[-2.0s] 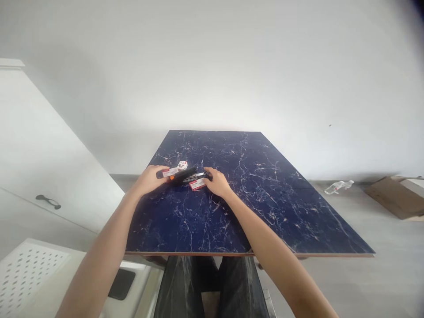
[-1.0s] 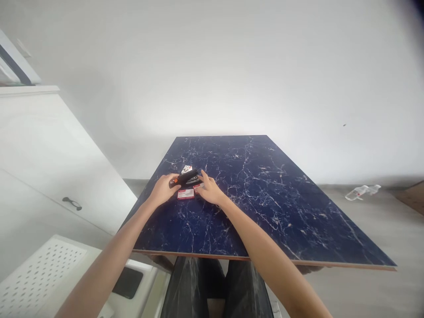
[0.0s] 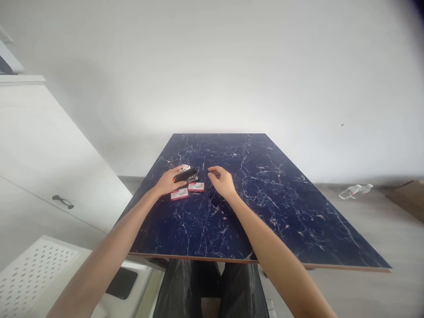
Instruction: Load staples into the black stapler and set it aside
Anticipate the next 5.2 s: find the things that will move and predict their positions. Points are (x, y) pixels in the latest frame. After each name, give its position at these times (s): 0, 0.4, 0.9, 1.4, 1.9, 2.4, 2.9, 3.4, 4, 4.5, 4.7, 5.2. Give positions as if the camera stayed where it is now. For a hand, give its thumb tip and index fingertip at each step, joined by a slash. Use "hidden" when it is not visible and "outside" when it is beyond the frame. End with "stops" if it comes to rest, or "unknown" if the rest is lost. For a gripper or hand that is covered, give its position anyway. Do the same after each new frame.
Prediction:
black stapler with orange tab: (185, 176) (216, 190) stops
red and white staple box: (177, 182) (186, 184) (199, 187) (195, 182) stops
red and white staple box: (196, 187) (196, 187) (196, 187) (219, 212) (216, 193) (212, 187) (204, 182) (203, 186) (201, 178) (202, 180) (203, 180) (199, 176)
left hand: (187, 182)/(187, 169) (213, 195)/(218, 185) (204, 192)/(208, 180) (203, 183)/(204, 185) (208, 189)/(219, 185) (207, 182)/(208, 181) (197, 174)/(202, 172) (198, 176)/(201, 177) (195, 171)/(197, 171) (197, 172)/(198, 174) (197, 173)/(198, 174) (194, 171)/(193, 170)
right hand: (211, 175)/(208, 172) (233, 185)/(229, 182) (240, 193)/(239, 191) (227, 216)/(227, 208) (223, 199)/(217, 187) (222, 184)/(220, 179) (221, 187)/(216, 187) (214, 196)/(211, 196) (224, 183)/(224, 184) (222, 185)/(218, 185) (219, 189)/(215, 185) (226, 179)/(225, 179)

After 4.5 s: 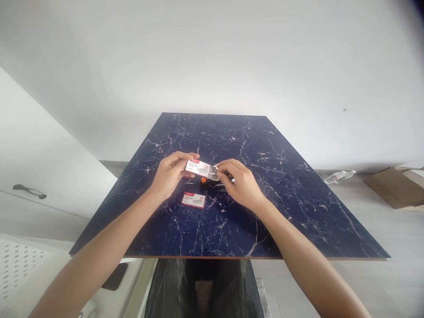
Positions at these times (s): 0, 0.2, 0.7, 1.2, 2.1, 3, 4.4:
black stapler with orange tab: (215, 181) (215, 181) (215, 181) (215, 181) (215, 181) (212, 176) (206, 174)
red and white staple box: (197, 168) (198, 168) (194, 163) (206, 168) (217, 192) (223, 193) (223, 193)
strip of metal staples: hidden hidden (221, 161) hidden hidden (246, 168) (233, 167)
left hand: (191, 159)/(192, 161) (191, 159)/(192, 161) (187, 157)/(186, 156) (193, 164)/(195, 162) (207, 201)/(216, 186) (204, 184)/(207, 174) (196, 180)/(198, 170)
right hand: (221, 174)/(216, 175) (218, 179)/(214, 175) (227, 167)/(226, 167) (227, 168)/(225, 177) (236, 200)/(228, 196) (249, 172)/(247, 167) (232, 169)/(231, 164)

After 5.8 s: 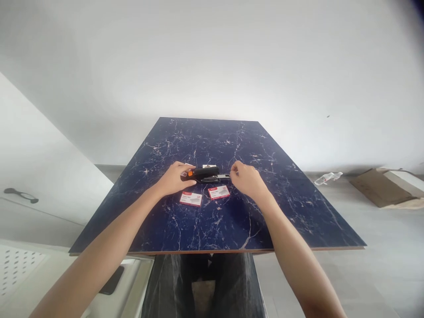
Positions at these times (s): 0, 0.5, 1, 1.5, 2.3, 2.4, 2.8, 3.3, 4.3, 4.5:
black stapler with orange tab: (203, 174) (204, 172) (210, 176) (216, 175) (215, 179) (215, 179) (215, 179) (215, 179) (224, 179) (224, 179)
red and white staple box: (187, 167) (187, 167) (187, 167) (187, 167) (206, 188) (206, 187) (210, 195) stops
red and white staple box: (191, 199) (191, 199) (191, 199) (191, 199) (191, 199) (191, 199) (190, 204) (204, 178) (213, 185) (214, 185)
red and white staple box: (219, 192) (219, 192) (219, 192) (226, 196) (229, 172) (231, 167) (211, 181) (211, 188) stops
left hand: (195, 181)/(195, 168) (199, 181)/(198, 167) (206, 191)/(207, 171) (208, 194)/(212, 171) (206, 196)/(211, 178) (209, 197)/(214, 177) (195, 204)/(203, 191) (205, 192)/(209, 177) (214, 199)/(213, 164) (215, 198)/(214, 164)
right hand: (236, 172)/(232, 172) (224, 172)/(224, 166) (229, 175)/(226, 172) (219, 187)/(228, 185) (225, 177)/(228, 166) (227, 172)/(231, 161) (212, 191)/(209, 177) (218, 180)/(216, 179) (223, 171)/(226, 178) (223, 170)/(227, 180)

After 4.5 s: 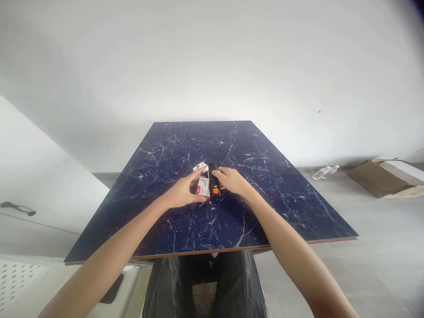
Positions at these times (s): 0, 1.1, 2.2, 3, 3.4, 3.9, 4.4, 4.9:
black stapler with orange tab: (214, 180) (214, 180) (284, 159) stops
red and white staple box: (203, 197) (206, 197) (275, 173) (275, 173) (275, 173) (275, 173) (275, 173) hidden
red and white staple box: (203, 186) (205, 186) (275, 164) stops
red and white staple box: (203, 193) (206, 194) (275, 169) (275, 169) (275, 169) (275, 169) (275, 169) hidden
small white box with black print: (200, 168) (203, 172) (267, 157) stops
left hand: (208, 200)/(206, 166) (207, 202)/(204, 167) (210, 172)/(208, 160) (199, 184)/(199, 167) (199, 184)/(200, 167) (181, 158)/(184, 157) (193, 167)/(195, 157) (193, 167)/(195, 159)
right hand: (215, 172)/(219, 180) (211, 175)/(218, 178) (218, 170)/(220, 150) (200, 184)/(201, 166) (202, 183)/(205, 165) (213, 159)/(219, 141) (214, 159)/(219, 167) (269, 160)/(291, 146)

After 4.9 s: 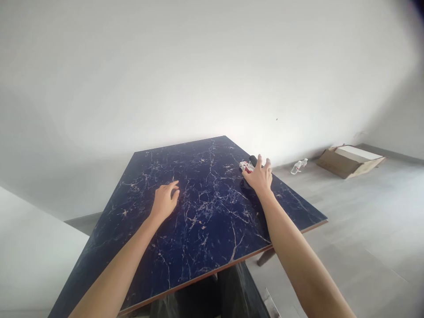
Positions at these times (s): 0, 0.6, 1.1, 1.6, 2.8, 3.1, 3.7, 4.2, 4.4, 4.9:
black stapler with orange tab: (254, 162) (250, 164) (198, 175) (136, 190) (137, 193) (130, 198) (133, 202) (128, 206) stops
red and white staple box: (249, 170) (245, 170) (200, 182) (138, 197) (135, 196) stops
small white box with black print: (244, 165) (241, 166) (195, 179) (140, 187) (141, 186) (142, 185) stops
left hand: (179, 191)/(180, 182) (169, 188)/(169, 182) (166, 190)/(166, 182) (136, 189)/(139, 187) (135, 206)/(141, 187) (129, 201)/(134, 187) (130, 204)/(127, 191) (128, 204)/(126, 193) (127, 201)/(126, 194) (124, 199)/(128, 197)
right hand: (246, 170)/(260, 154) (245, 174)/(253, 159) (201, 187)/(204, 168) (131, 208)/(145, 184) (149, 200)/(149, 190) (153, 196)/(149, 189) (161, 195)/(154, 186) (168, 192)/(161, 189) (171, 189)/(164, 187) (167, 193)/(159, 191)

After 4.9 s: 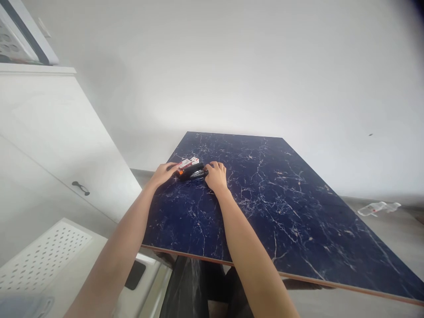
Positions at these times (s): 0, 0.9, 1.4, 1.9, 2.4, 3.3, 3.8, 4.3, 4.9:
red and white staple box: (184, 164) (184, 164) (184, 164) (184, 164) (184, 164) (192, 162) (201, 169) (192, 162) (194, 166)
strip of metal staples: hidden (220, 169) hidden hidden hidden hidden hidden (207, 174) (209, 165)
left hand: (178, 166)/(179, 165) (179, 175)/(180, 165) (181, 181)/(182, 166) (180, 182)/(183, 166) (178, 168)/(181, 164) (187, 161)/(187, 157) (195, 169)/(196, 165) (186, 163)/(186, 161) (190, 165)/(190, 163)
right hand: (211, 174)/(204, 169) (223, 165)/(220, 164) (201, 175)/(200, 171) (199, 177)/(199, 170) (210, 171)/(210, 163) (211, 167)/(209, 162) (205, 168)/(205, 165) (209, 174)/(208, 173) (213, 164)/(211, 164)

